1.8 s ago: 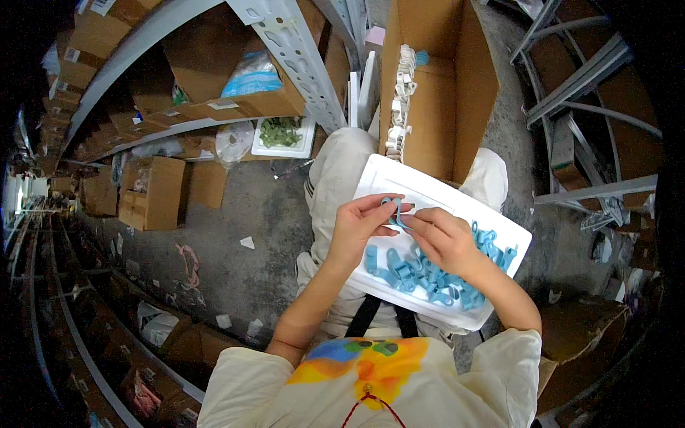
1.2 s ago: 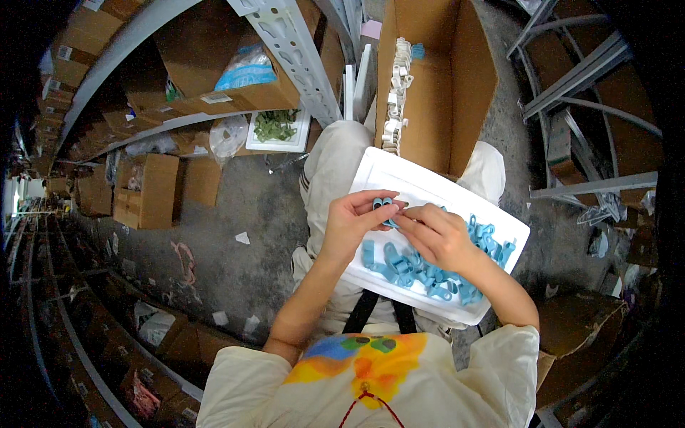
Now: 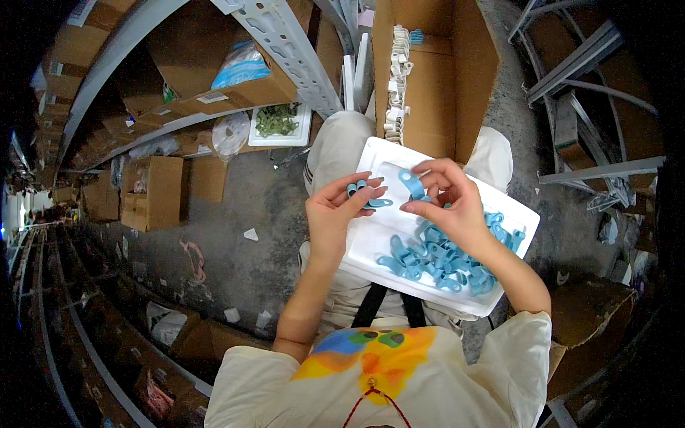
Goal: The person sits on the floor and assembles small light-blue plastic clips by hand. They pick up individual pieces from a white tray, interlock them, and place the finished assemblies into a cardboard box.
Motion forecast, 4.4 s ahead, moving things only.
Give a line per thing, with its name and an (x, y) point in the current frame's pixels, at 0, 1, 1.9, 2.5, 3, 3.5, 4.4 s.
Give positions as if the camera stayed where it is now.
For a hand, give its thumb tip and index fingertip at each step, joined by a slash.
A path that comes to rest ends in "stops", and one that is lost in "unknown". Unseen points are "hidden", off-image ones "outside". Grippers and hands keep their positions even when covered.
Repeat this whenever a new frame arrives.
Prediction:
stack of light-blue plastic clips: (366, 195) (380, 201) (391, 212) (382, 200) (384, 207) (384, 212) (365, 201)
light-blue plastic clip: (413, 185) (431, 190) (405, 205) hidden hidden hidden hidden
left hand: (366, 187)/(365, 173) (381, 195)/(382, 180) (391, 207)/(394, 193) (380, 195)/(382, 182) (381, 200)/(385, 188) (385, 206)/(388, 193) (363, 194)/(364, 182)
right hand: (409, 206)/(414, 175) (416, 202)/(409, 197) (408, 213)/(402, 191) (408, 218)/(406, 192) (406, 224)/(404, 211) (406, 229)/(406, 217) (404, 251)/(410, 244)

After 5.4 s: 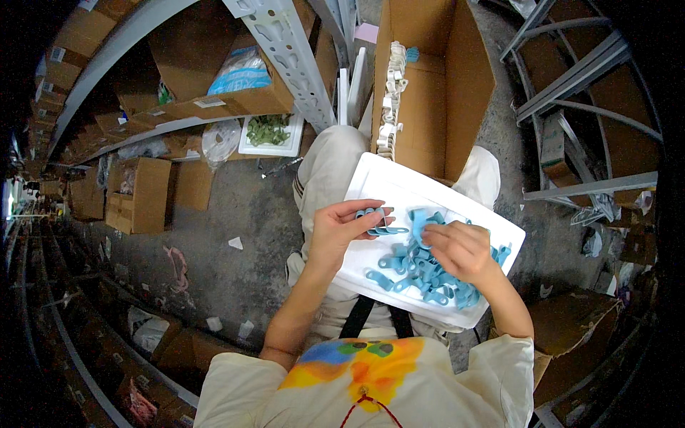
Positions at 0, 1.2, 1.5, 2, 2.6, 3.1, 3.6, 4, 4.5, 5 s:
stack of light-blue plastic clips: (378, 223) (387, 227) (387, 229) (384, 232) (383, 207) (386, 200) (390, 199) (391, 194) (401, 197) (401, 206)
light-blue plastic clip: (421, 226) (399, 227) (399, 229) hidden hidden hidden hidden hidden hidden hidden
left hand: (376, 213)/(379, 201) (387, 221)/(390, 209) (388, 224)/(390, 211) (391, 230)/(392, 213) (386, 202)/(382, 188) (387, 193)/(385, 181) (383, 190)/(385, 179) (375, 183)/(387, 177) (385, 186)/(405, 182) (390, 196)/(408, 196)
right hand: (431, 245)/(430, 236) (408, 247)/(411, 235) (410, 250)/(411, 240) (408, 249)/(408, 240) (389, 237)/(394, 181) (384, 227)/(394, 172) (401, 229)/(413, 177) (404, 227)/(427, 168) (401, 226)/(409, 184) (402, 233)/(408, 193)

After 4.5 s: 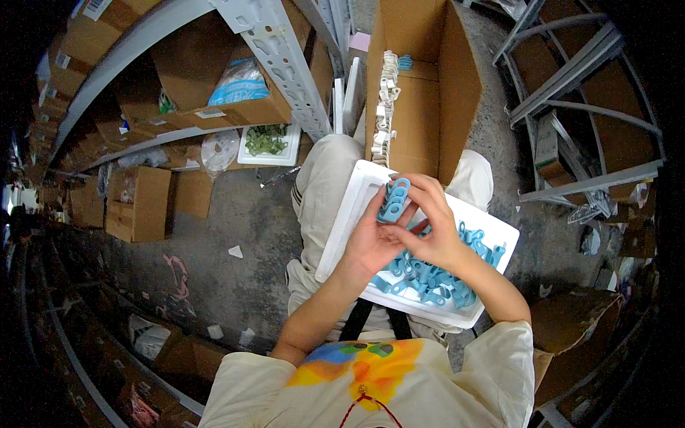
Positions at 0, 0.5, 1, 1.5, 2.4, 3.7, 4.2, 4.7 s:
stack of light-blue plastic clips: (394, 201) (395, 210) (395, 209) (398, 208) (408, 202) (409, 201) (423, 192) (422, 204)
left hand: (379, 191)/(398, 187) (384, 201)/(401, 200) (383, 199)/(402, 203) (386, 200)/(403, 201) (399, 192)/(415, 192) (399, 189)/(417, 193) (396, 193)/(414, 190) (407, 208)/(420, 204)
right hand: (395, 229)/(401, 188) (396, 235)/(400, 196) (395, 230)/(397, 198) (395, 228)/(398, 196) (409, 218)/(410, 188) (407, 217)/(412, 188) (427, 210)/(416, 177) (440, 204)/(398, 177)

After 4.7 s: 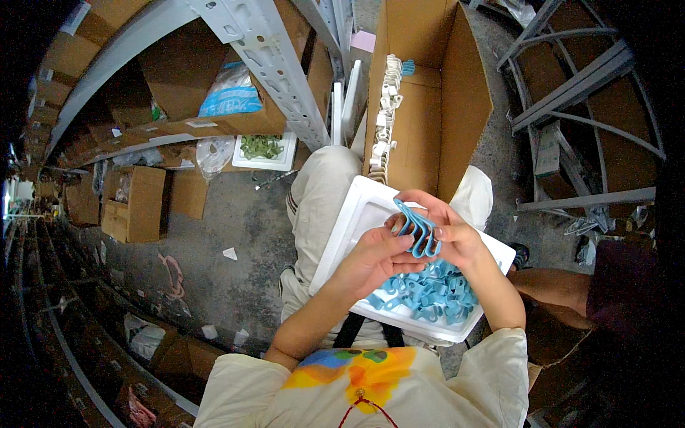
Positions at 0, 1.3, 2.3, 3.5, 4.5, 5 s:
stack of light-blue plastic clips: (420, 230) (381, 214) (401, 237) (382, 213) (376, 211) (402, 101)
left hand: (405, 235)/(417, 228) (388, 215)/(396, 208) (363, 216)/(391, 218) (382, 229)/(379, 209) (375, 225)/(376, 208) (354, 207)/(368, 192)
right hand: (438, 235)/(396, 199) (389, 245)/(398, 200) (405, 249)/(400, 210) (397, 229)/(390, 199) (390, 231)/(381, 199) (413, 111)/(414, 90)

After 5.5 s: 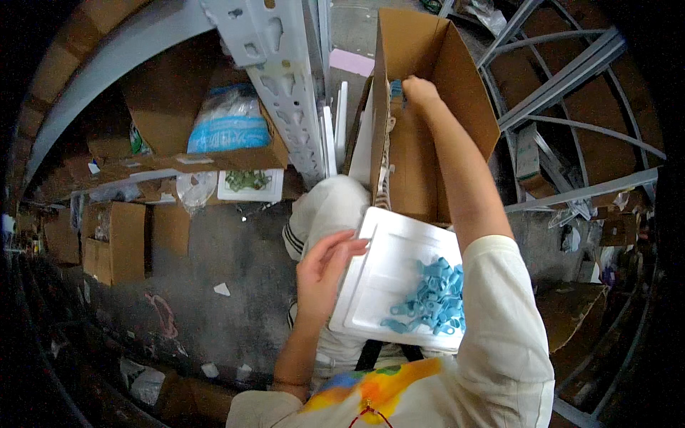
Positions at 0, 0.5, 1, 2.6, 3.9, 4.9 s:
light-blue plastic clip: hidden hidden hidden (418, 267) (388, 278) (401, 276)
light-blue plastic clip: hidden hidden hidden hidden (441, 268) (419, 270)
left hand: (345, 247)/(353, 232) (332, 248)/(340, 235) (334, 247)/(342, 234) (393, 280)/(396, 267) (390, 270)/(391, 255) (406, 282)/(404, 261)
right hand: (409, 93)/(407, 92) (401, 104)/(395, 97) (399, 107)/(395, 91) (435, 283)/(437, 270) (441, 274)/(443, 262) (421, 273)/(417, 267)

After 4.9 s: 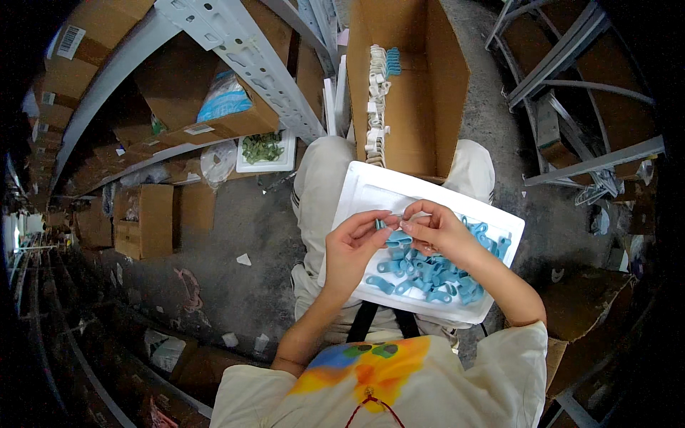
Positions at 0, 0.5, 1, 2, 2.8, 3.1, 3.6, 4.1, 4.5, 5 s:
light-blue plastic clip: (390, 232) (385, 236) (385, 233) (378, 235) (378, 239) (381, 241) (378, 242) (379, 242) (377, 241) (383, 225)
light-blue plastic clip: (405, 224) (401, 224) (400, 215) (394, 227) (407, 221) (407, 222) (403, 224) (384, 231) (384, 229) (387, 213)
left hand: (387, 234)/(386, 213) (383, 232)/(383, 214) (381, 228)/(380, 210) (371, 218)/(385, 205) (371, 223)/(386, 221) (382, 225)/(397, 220) (376, 224)/(395, 220) (375, 219)/(392, 204) (375, 219)/(391, 203) (369, 219)/(380, 213)
right hand: (405, 226)/(404, 221) (408, 221)/(403, 218) (407, 224)/(406, 216) (406, 240)/(392, 227) (409, 227)/(412, 217) (405, 227)/(414, 224) (400, 237)/(402, 213) (384, 239)/(382, 222) (382, 230)/(376, 218) (386, 214)/(380, 202)

